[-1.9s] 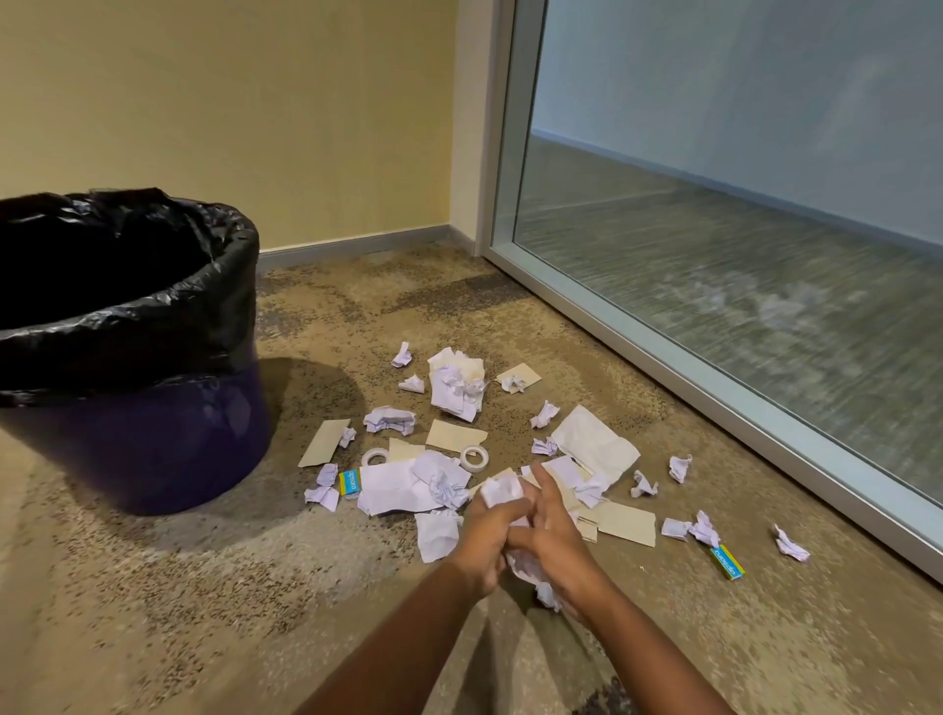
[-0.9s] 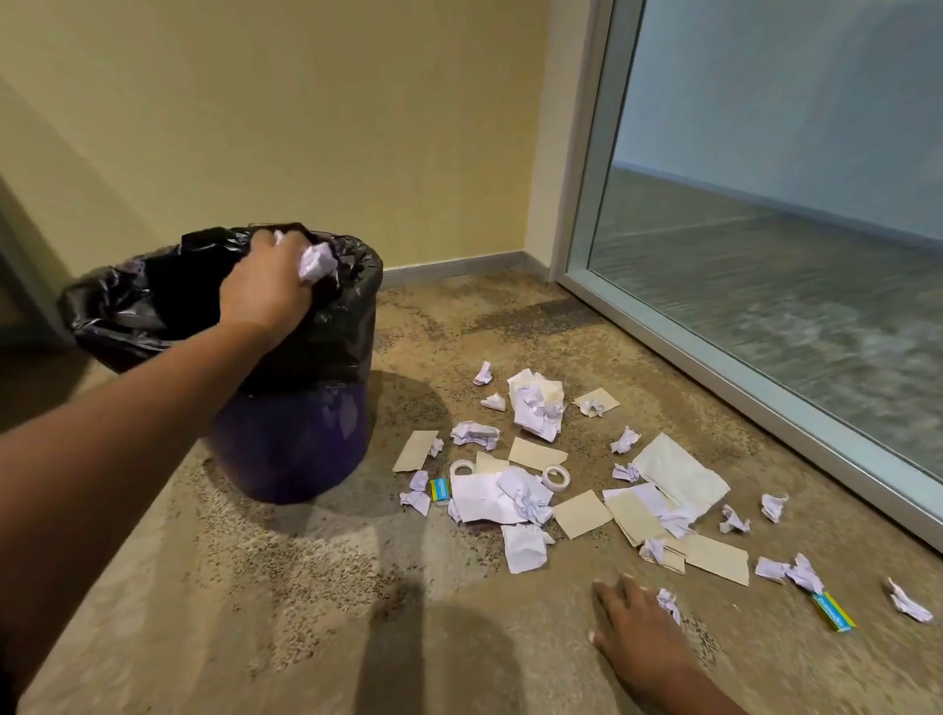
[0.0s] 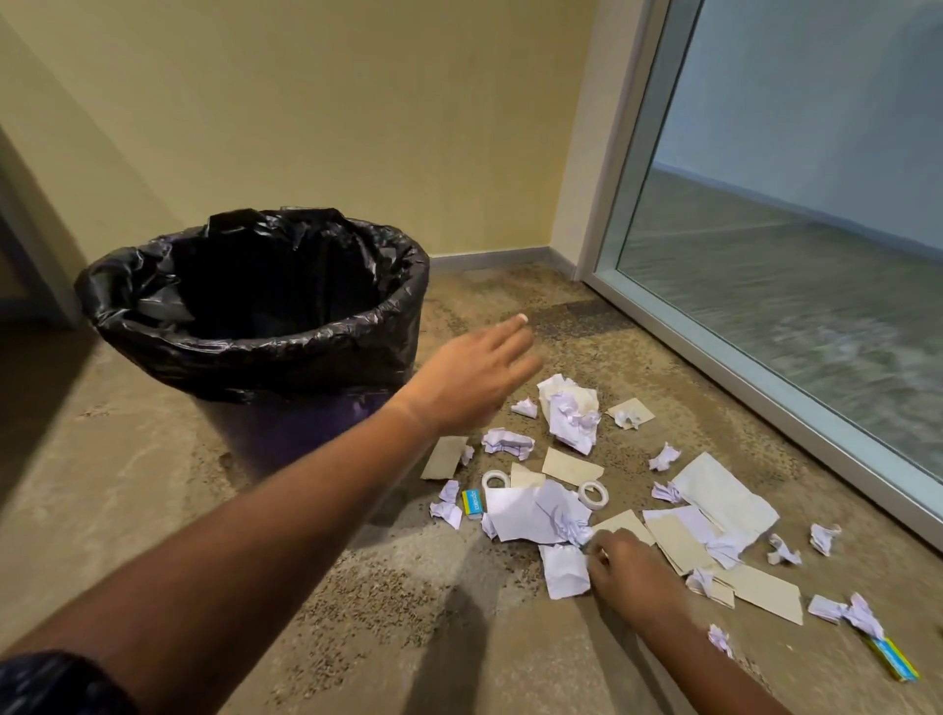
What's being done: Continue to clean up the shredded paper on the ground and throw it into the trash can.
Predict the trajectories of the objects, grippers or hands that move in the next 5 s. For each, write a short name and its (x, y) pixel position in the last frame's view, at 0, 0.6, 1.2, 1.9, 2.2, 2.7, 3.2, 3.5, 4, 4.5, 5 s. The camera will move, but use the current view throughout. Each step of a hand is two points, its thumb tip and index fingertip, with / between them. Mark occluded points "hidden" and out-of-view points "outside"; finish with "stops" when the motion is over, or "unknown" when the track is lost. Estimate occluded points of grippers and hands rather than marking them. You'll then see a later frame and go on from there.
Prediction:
small blue-green wrapper: (473, 503) (474, 500) (479, 507) (382, 227) hidden hidden hidden hidden hidden hidden hidden
folded white sheet with cardboard piece: (520, 510) (509, 517) (523, 527) (504, 338) (426, 235) hidden hidden hidden hidden hidden hidden
left hand: (479, 400)/(512, 367) (475, 510)/(448, 457) (468, 514)/(490, 505) (378, 240)/(396, 218) (310, 270)/(287, 206) (358, 314)/(332, 226) (462, 404)/(478, 333) (544, 514)/(514, 457) (603, 591)/(559, 547) (613, 556)/(585, 490) (656, 562)/(643, 505)
right hand: (587, 545)/(587, 546) (508, 547)/(508, 471) (558, 528)/(527, 517) (528, 364)/(515, 329) (456, 261)/(446, 226) (317, 246)/(320, 196) (522, 378)/(507, 351) (626, 525)/(636, 496) (672, 660)/(676, 602) (754, 579)/(743, 567) (654, 567)/(685, 512)

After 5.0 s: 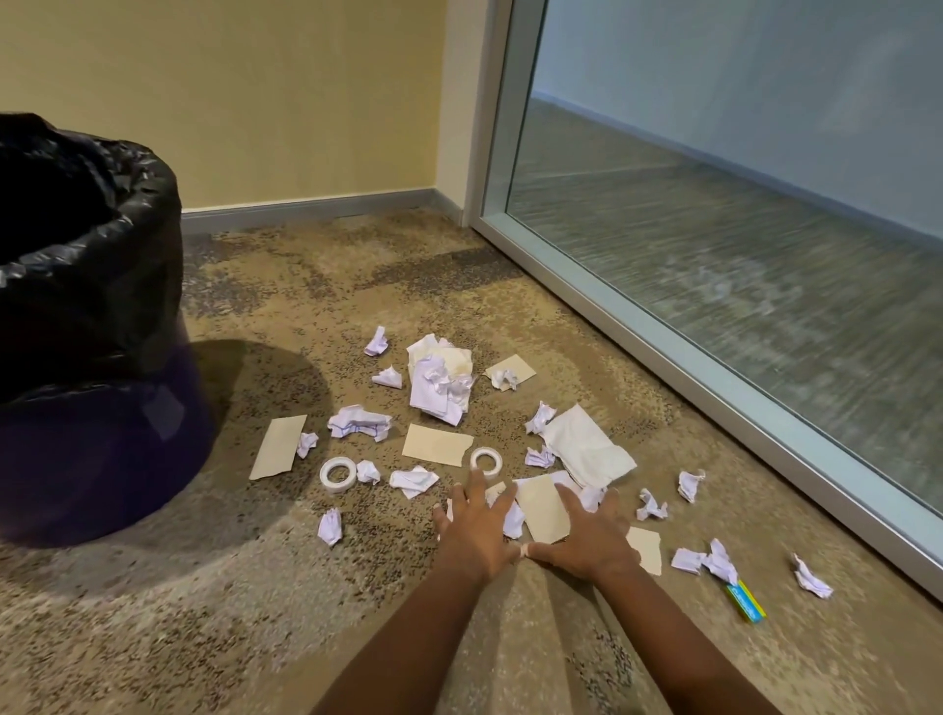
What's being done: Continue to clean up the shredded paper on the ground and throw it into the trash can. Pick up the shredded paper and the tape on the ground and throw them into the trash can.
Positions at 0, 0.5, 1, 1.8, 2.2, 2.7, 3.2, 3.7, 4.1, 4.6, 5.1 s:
bunch of cardboard pieces and paper scraps: (542, 509) (517, 524) (474, 497) (131, 115) outside hidden hidden hidden hidden hidden hidden
bunch of crumpled paper scraps: (716, 562) (716, 562) (716, 562) (716, 562) (716, 562) (716, 562) (716, 562) (716, 581) (709, 563) (668, 588) (691, 619)
left hand: (523, 540)/(513, 477) (469, 532)/(485, 516) (456, 439)/(495, 471) (105, 104)/(105, 112) outside (150, 272)/(143, 182) (433, 468)/(439, 418) (533, 545)/(524, 471) (571, 570)/(529, 483) (580, 567)/(542, 486) (582, 554)/(552, 469)
right hand: (520, 546)/(557, 478) (539, 553)/(528, 526) (475, 495)/(461, 455) (457, 517)/(430, 531) (474, 556)/(437, 558) (489, 578)/(468, 587) (660, 586)/(648, 578) (707, 596)/(698, 562) (755, 545)/(779, 546) (659, 579)/(661, 554) (601, 563)/(609, 518)

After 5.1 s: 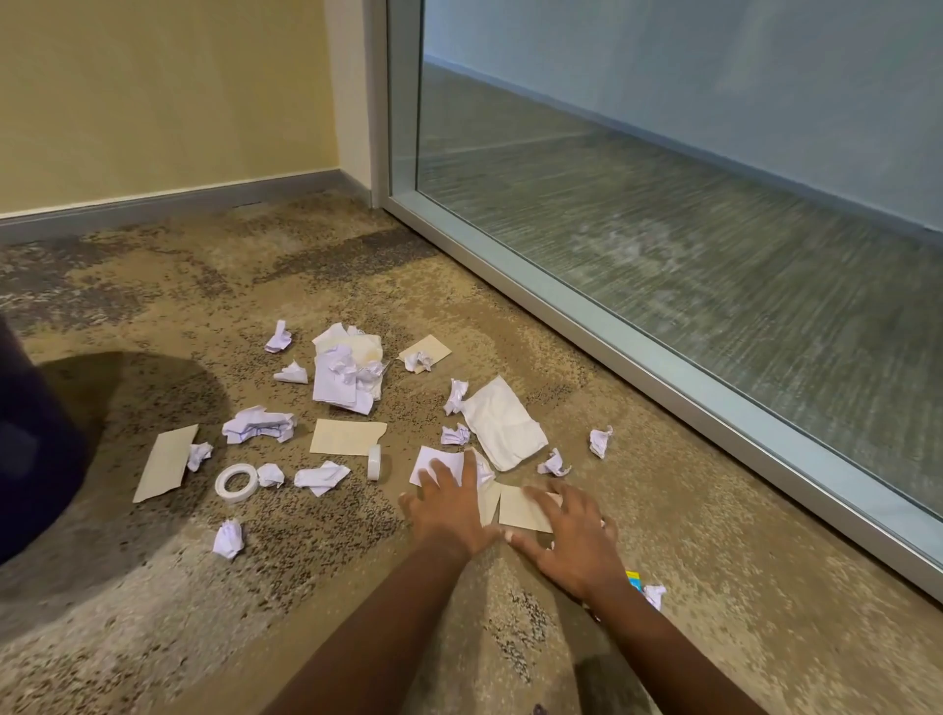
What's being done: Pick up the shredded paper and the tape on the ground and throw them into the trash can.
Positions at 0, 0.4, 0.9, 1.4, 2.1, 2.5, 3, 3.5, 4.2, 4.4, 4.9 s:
long blue-green wrapper: (634, 582) (677, 612) (734, 651) hidden hidden hidden hidden hidden hidden hidden hidden
bunch of crumpled paper scraps: (603, 567) (621, 588) (646, 618) (600, 587) (274, 392) outside outside hidden hidden hidden hidden
white paper slip with cardboard: (442, 469) (428, 469) (423, 484) (395, 458) outside outside hidden hidden hidden hidden hidden
small crumpled paper scrap: (600, 441) (600, 441) (600, 441) (600, 441) (600, 441) (600, 441) (600, 441) (600, 441) (600, 441) (592, 442) (541, 408)
left hand: (498, 524)/(466, 445) (428, 489)/(453, 442) (406, 502)/(437, 452) (367, 490)/(397, 440) outside outside outside outside (345, 498)/(314, 441) (382, 504)/(344, 441) (375, 474)/(338, 410)
right hand: (511, 529)/(524, 485) (565, 536)/(563, 529) (630, 610)/(635, 617) (582, 577)/(592, 600) (233, 394)/(275, 389) outside outside outside (542, 473)/(553, 455) (560, 451)/(586, 434) (472, 398)/(514, 401)

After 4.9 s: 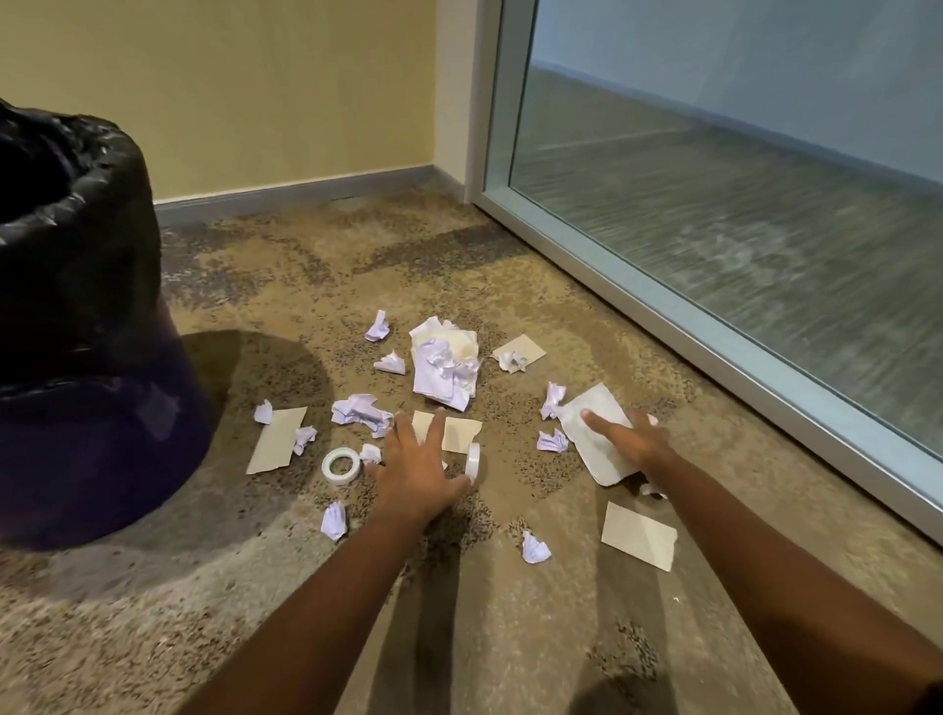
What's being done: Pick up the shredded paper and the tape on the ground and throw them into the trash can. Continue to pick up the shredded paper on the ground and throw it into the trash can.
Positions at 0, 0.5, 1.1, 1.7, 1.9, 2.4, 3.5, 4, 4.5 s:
white paper napkin: (601, 433) (510, 427) (471, 486) (226, 257) outside outside hidden hidden hidden
white tape roll: (473, 463) (478, 451) (412, 376) (269, 215) hidden hidden hidden hidden hidden
beige cardboard piece: (639, 537) (639, 537) (639, 537) (639, 537) (639, 537) (639, 537) (639, 537) (639, 537) (560, 537)
small crumpled paper scrap: (650, 422) (611, 463) stops
left hand: (473, 474)/(438, 404) (491, 460)/(475, 420) (435, 479)/(444, 458) (234, 197)/(277, 166) outside/(34, 49) outside (201, 248)/(264, 141) (376, 455)/(343, 407) (356, 516)/(357, 495)
right hand: (576, 405)/(614, 411) (499, 443)/(515, 405) (487, 518)/(481, 484) (319, 319)/(317, 290) (123, 220)/(140, 182) outside (442, 316)/(421, 308) (625, 469)/(637, 454) (510, 550)/(545, 484)

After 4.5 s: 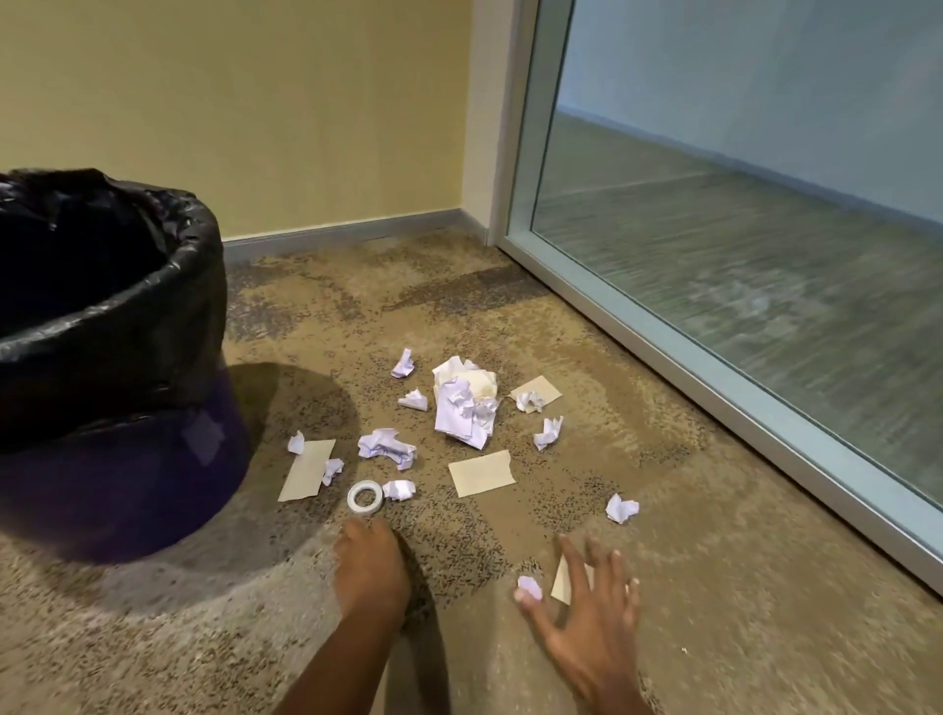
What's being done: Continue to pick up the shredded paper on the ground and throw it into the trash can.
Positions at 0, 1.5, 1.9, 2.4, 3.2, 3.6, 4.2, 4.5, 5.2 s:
white tape roll: (365, 497) (365, 497) (385, 519) (371, 506) (347, 483) (289, 292) hidden hidden hidden
beige cardboard piece: (306, 470) hidden (325, 509) hidden hidden (294, 361) hidden hidden hidden
beige cardboard piece: (482, 473) (460, 477) (492, 508) (557, 539) (573, 493) (389, 366) (27, 247) outside hidden
beige cardboard piece: (570, 581) (519, 499) (551, 526) (560, 539) (573, 493) (393, 365) (8, 246) hidden hidden
small crumpled paper scrap: (529, 588) (529, 588) (529, 588) (537, 576) (541, 503) stops
left hand: (377, 549)/(378, 528) (389, 443)/(373, 419) (412, 505)/(406, 474) (388, 521)/(390, 495) (312, 484)/(338, 468) (259, 286)/(273, 264) outside outside (363, 468)/(363, 444)
right hand: (522, 592)/(557, 527) (437, 451)/(463, 432) (465, 502)/(474, 485) (520, 590)/(529, 568) (558, 489)/(551, 476) (401, 356)/(388, 328) (3, 167)/(28, 177) (130, 197)/(82, 199) (523, 483)/(526, 477)

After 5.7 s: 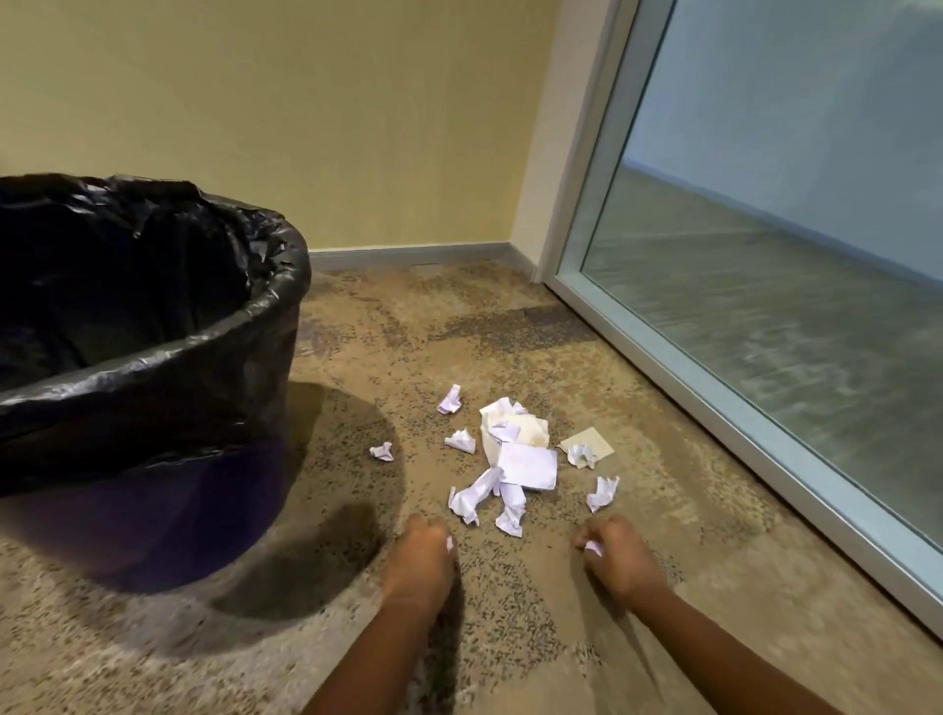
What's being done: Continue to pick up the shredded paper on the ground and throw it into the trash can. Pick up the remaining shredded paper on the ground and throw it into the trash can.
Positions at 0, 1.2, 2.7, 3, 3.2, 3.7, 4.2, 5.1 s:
small cardboard square with paper scrap: (586, 447) (587, 474) (366, 231) (147, 283) hidden hidden hidden hidden
long crumpled paper wad: (474, 497) (521, 482) (115, 105) (29, 351) hidden hidden hidden hidden
creased white paper piece: (528, 466) (548, 500) (254, 162) (66, 331) hidden hidden hidden hidden
small twisted paper scrap: hidden hidden hidden hidden hidden hidden (704, 657) (569, 480)
left hand: (446, 537)/(444, 522) (522, 514)/(532, 483) (142, 116)/(185, 116) outside (2, 285)/(34, 257) (464, 411)/(475, 357) (560, 594)/(543, 535) (392, 499)/(370, 474)
right hand: (590, 554)/(576, 551) (566, 465)/(580, 450) (347, 252)/(335, 191) (101, 217)/(161, 162) (139, 245)/(172, 175) (539, 426)/(514, 406) (700, 601)/(704, 605) (572, 488)/(563, 463)

